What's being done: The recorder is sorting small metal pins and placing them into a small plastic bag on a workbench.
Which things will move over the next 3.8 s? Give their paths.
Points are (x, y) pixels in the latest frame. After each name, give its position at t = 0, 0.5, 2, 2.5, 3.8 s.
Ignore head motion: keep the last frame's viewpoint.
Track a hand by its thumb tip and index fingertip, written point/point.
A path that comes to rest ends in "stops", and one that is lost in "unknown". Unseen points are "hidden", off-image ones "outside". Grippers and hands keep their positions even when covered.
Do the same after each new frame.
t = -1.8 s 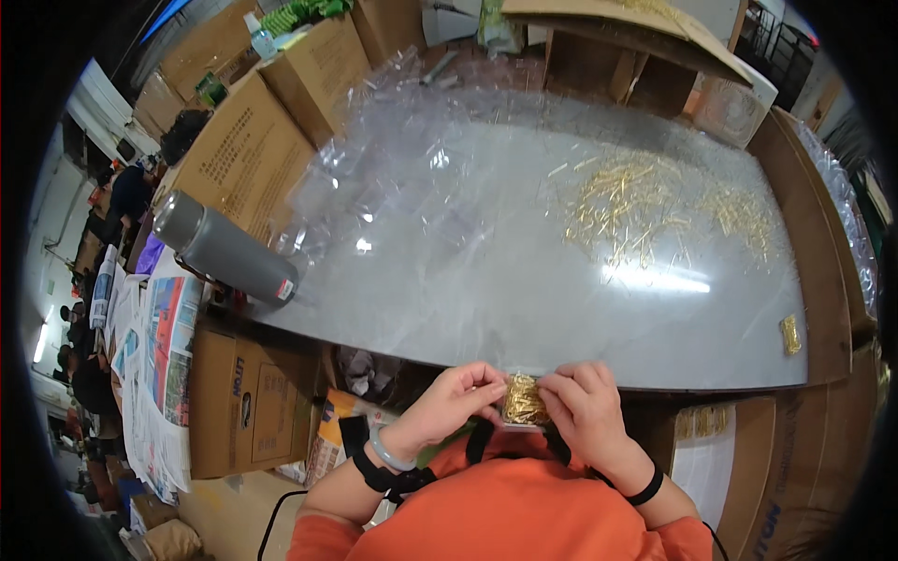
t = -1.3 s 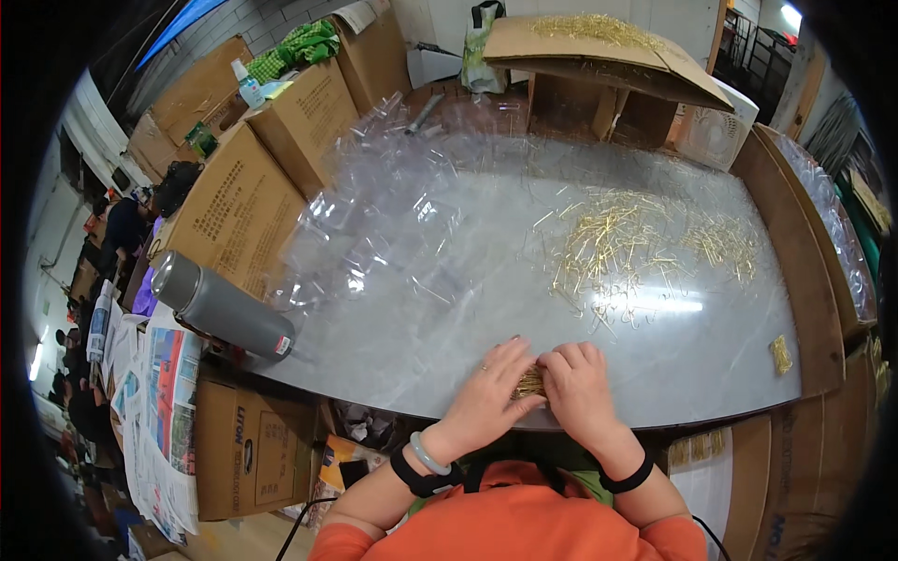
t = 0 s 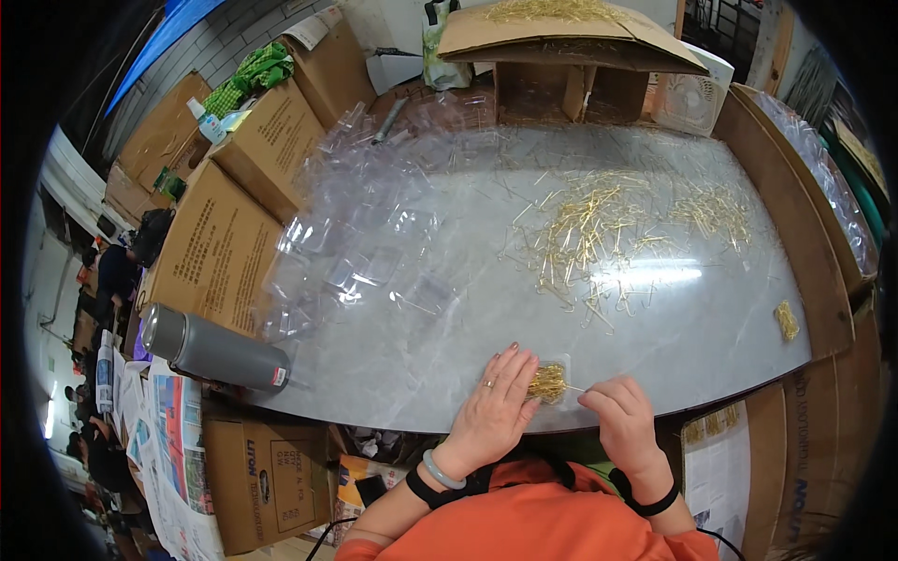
clear plastic pack filled with gold pins: (548, 383) (550, 386) (520, 383) (527, 382) (711, 348)
right hand: (595, 408)/(582, 397) (557, 404)/(571, 366) (518, 410)/(538, 372) (534, 410)/(550, 361) (698, 367)/(717, 342)

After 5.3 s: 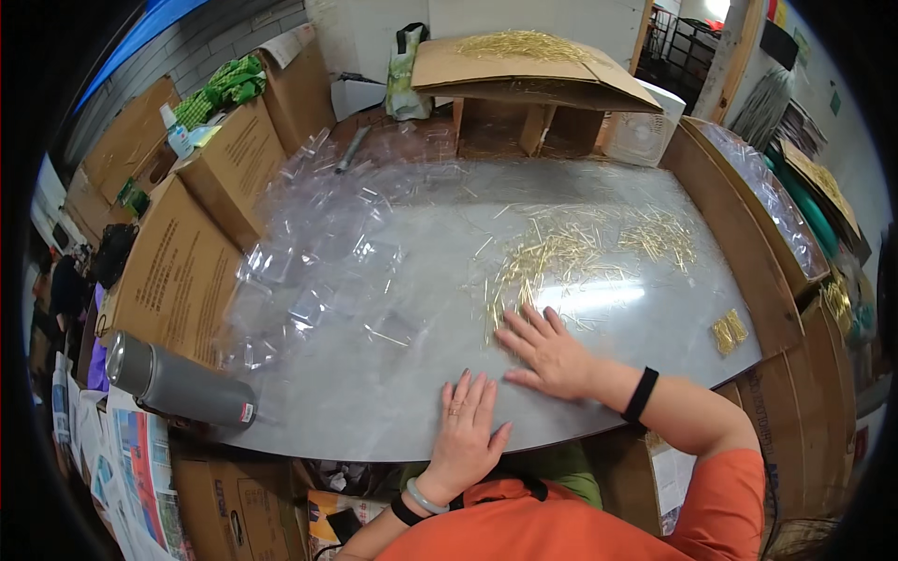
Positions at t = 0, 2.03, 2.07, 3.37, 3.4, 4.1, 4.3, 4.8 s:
small clear plastic tray: (393, 330) (416, 394) (416, 395) (421, 398) (422, 397) (433, 391) (395, 379) (392, 368)
left hand: (507, 426)/(490, 383) (413, 394)/(405, 368) (413, 395)/(407, 369) (433, 415)/(409, 372) (437, 416)/(414, 372) (429, 414)/(420, 379) (407, 401)/(397, 371) (496, 424)/(488, 383)
right hand: (507, 377)/(500, 328) (428, 402)/(424, 391) (428, 403)/(424, 392) (442, 397)/(439, 385) (443, 392)/(441, 381) (480, 360)/(471, 343) (547, 379)/(541, 333) (506, 401)/(513, 353)

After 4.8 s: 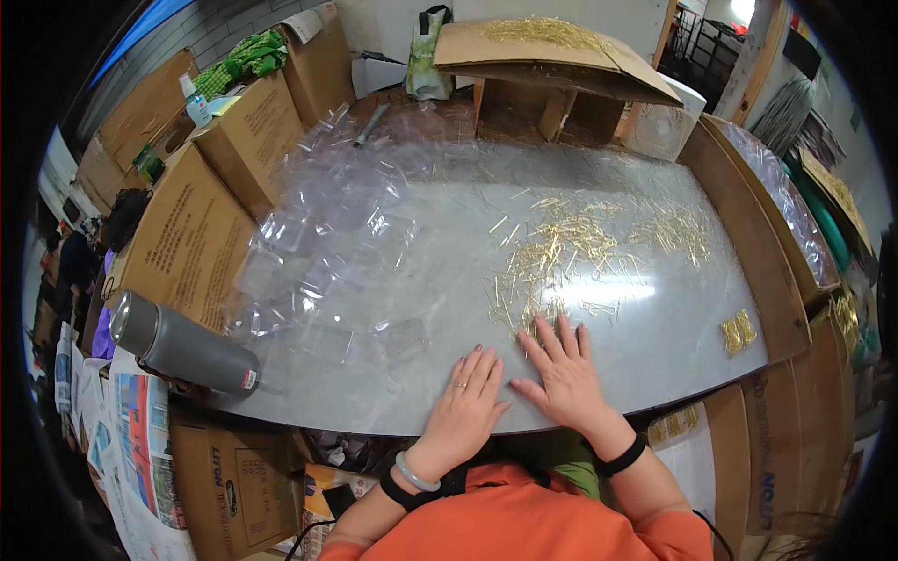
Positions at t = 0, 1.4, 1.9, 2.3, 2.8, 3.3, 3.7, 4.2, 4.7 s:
small bunch of gold pins: hidden hidden hidden (529, 355) (520, 357) (523, 355) (526, 354) (542, 359) (499, 358)
large loose pile of gold pins: (560, 250) (560, 250) (560, 250) (547, 295) (553, 262) (541, 265) (553, 256) stops
left hand: (503, 405)/(498, 362) (534, 412)/(510, 356) (533, 416)/(509, 354) (541, 411)/(528, 356) (538, 397)/(519, 345) unknown
right hand: (515, 382)/(525, 334) (540, 380)/(541, 326) (540, 374)/(533, 343) (548, 345)/(529, 327) (546, 300)/(531, 274) (551, 288)/(541, 254) (578, 383)/(590, 328) (570, 379)/(586, 352) (539, 401)/(524, 375)

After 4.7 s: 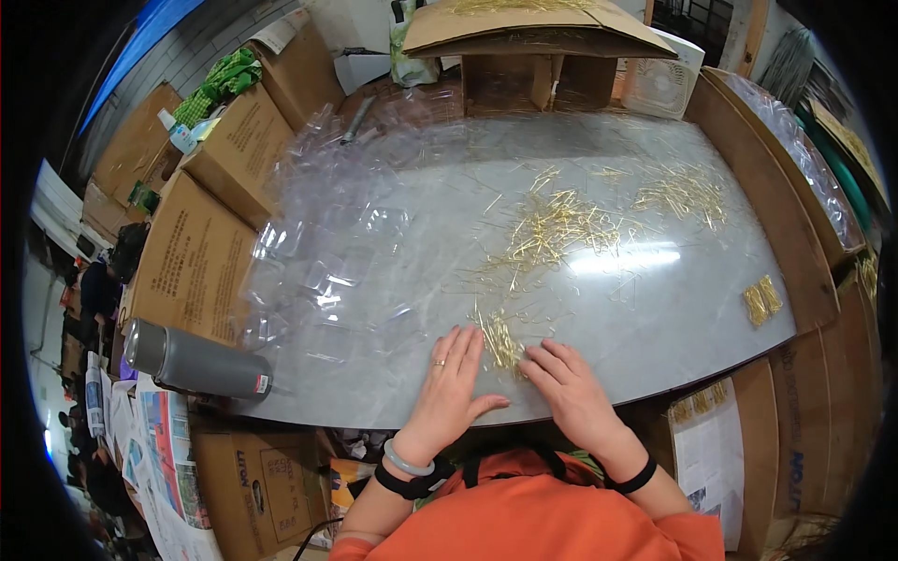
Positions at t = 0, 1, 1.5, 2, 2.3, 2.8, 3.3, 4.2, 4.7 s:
small bunch of gold pins: (501, 344) (527, 372) (521, 368) (523, 365) (530, 365) (536, 369) (522, 369) (510, 369) (517, 368)
left hand: (502, 400)/(479, 332) (532, 394)/(511, 338) (535, 385)/(513, 343) (535, 389)/(491, 332) (536, 388)/(498, 328) (534, 390)/(526, 333) (509, 398)/(515, 329) (498, 406)/(501, 375) (513, 391)/(500, 349)
right hand: (546, 387)/(528, 361) (563, 349)/(538, 324) (534, 265)/(527, 251) (549, 347)/(530, 324) (563, 367)/(566, 316) (562, 371)/(553, 339) (534, 393)/(532, 340) (532, 371)/(523, 340) (531, 395)/(533, 339)

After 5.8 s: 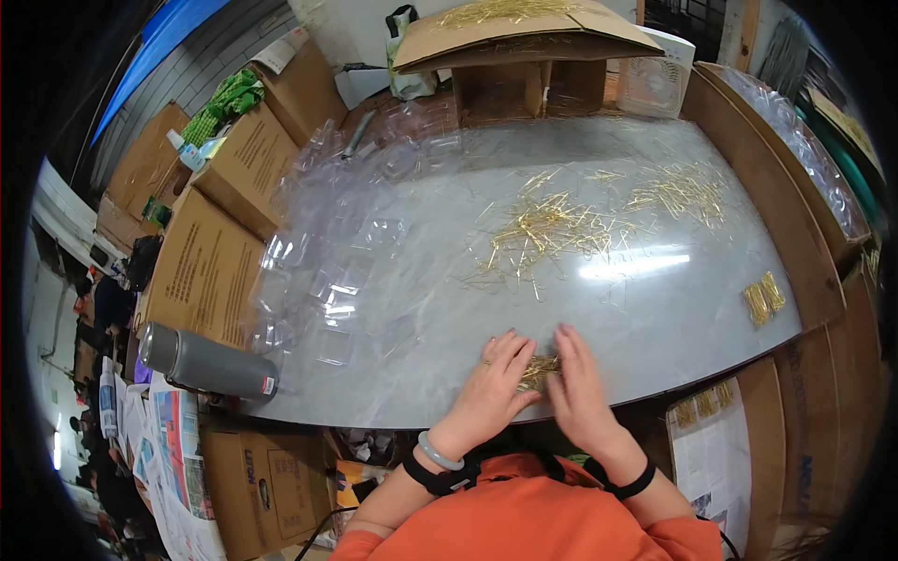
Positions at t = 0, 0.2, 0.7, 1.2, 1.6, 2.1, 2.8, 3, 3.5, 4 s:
small bunch of gold pins: (537, 369) (536, 368) (538, 368) (521, 368) (519, 370) (507, 369) (521, 368) (526, 371) (533, 371) (525, 368)
left hand: (532, 392)/(531, 342) (529, 389)/(526, 340) (531, 390)/(531, 344) (521, 396)/(509, 330) (520, 399)/(512, 331) (494, 392)/(485, 354) (506, 394)/(508, 343) (521, 396)/(525, 340) (526, 390)/(524, 346) (524, 395)/(519, 338)
right hand: (554, 376)/(557, 333) (542, 380)/(548, 323) (545, 388)/(551, 337) (533, 396)/(526, 342) (538, 385)/(534, 359) (533, 394)/(524, 357) (539, 388)/(533, 341) (551, 387)/(535, 352) (545, 395)/(542, 338) (541, 391)/(542, 351)

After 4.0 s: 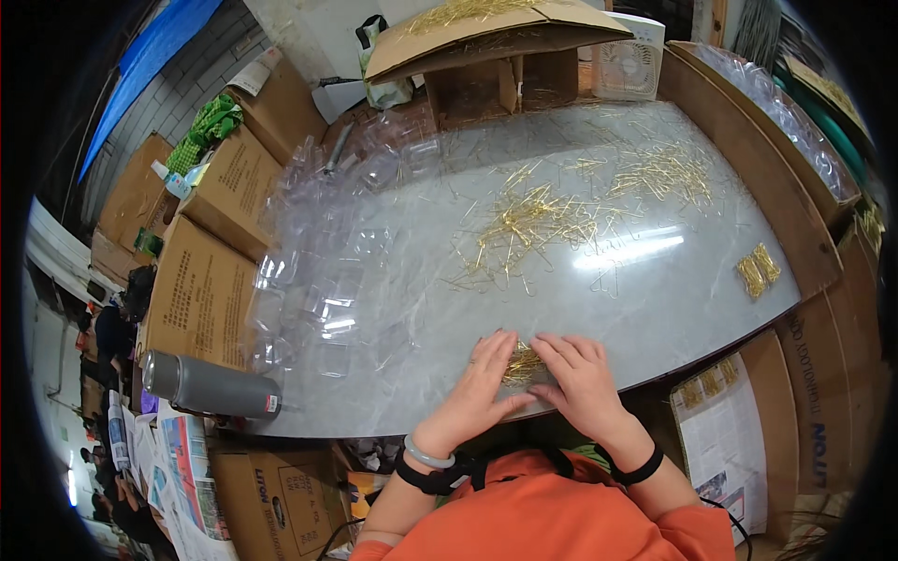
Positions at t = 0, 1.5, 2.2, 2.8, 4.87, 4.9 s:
small clear plastic tray: (398, 339) (398, 339) (480, 441) (489, 443) (517, 374) (516, 374)
small bunch of gold pins: (522, 363) (510, 375) (520, 379) (485, 447) (514, 370) (513, 370)
left hand: (524, 390)/(514, 334) (442, 371)/(427, 340) (441, 446)/(437, 456) (479, 456)/(481, 461) (522, 397)/(498, 357) (522, 397)/(498, 357)
right hand: (541, 385)/(537, 345) (530, 385)/(517, 357) (541, 386)/(528, 357) (504, 457)/(488, 432) (544, 362)/(542, 342) (544, 362)/(544, 341)

